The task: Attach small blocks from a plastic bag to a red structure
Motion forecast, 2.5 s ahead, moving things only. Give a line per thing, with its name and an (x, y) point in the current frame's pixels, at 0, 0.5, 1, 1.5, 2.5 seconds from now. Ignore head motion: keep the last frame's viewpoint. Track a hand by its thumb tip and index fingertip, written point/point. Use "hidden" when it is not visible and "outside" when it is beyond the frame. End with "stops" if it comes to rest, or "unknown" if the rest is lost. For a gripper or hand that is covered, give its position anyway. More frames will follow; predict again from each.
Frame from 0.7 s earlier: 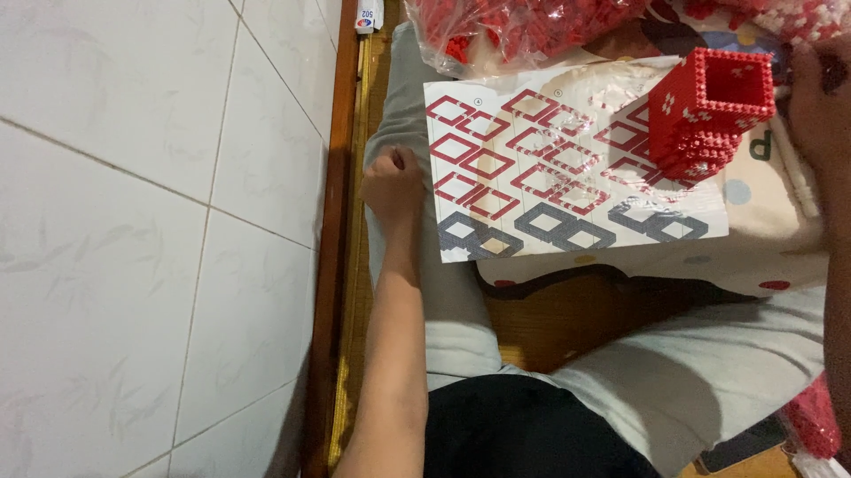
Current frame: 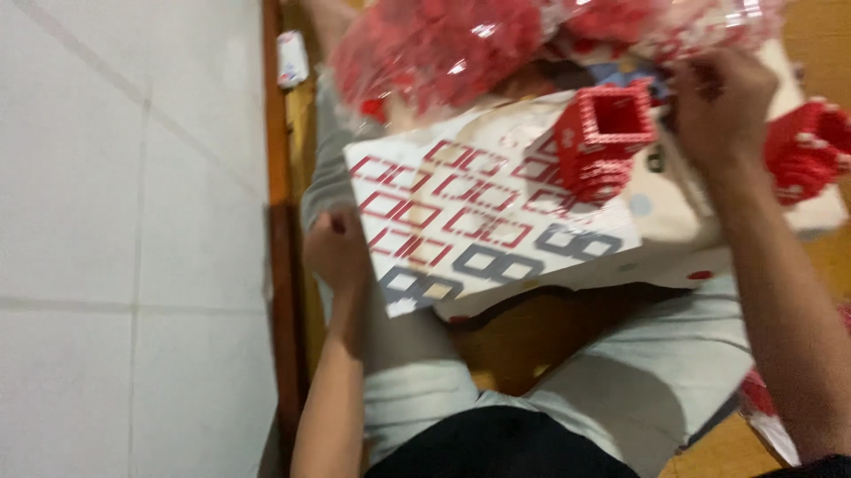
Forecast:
left hand: (341, 209)/(346, 235) (331, 203)/(342, 225) (329, 205)/(338, 224) (328, 204)/(339, 226) (524, 302)/(543, 312)
right hand: (681, 62)/(685, 72) (476, 64)/(477, 61) (385, 109)/(390, 120) (383, 111)/(393, 120) (561, 325)/(538, 301)

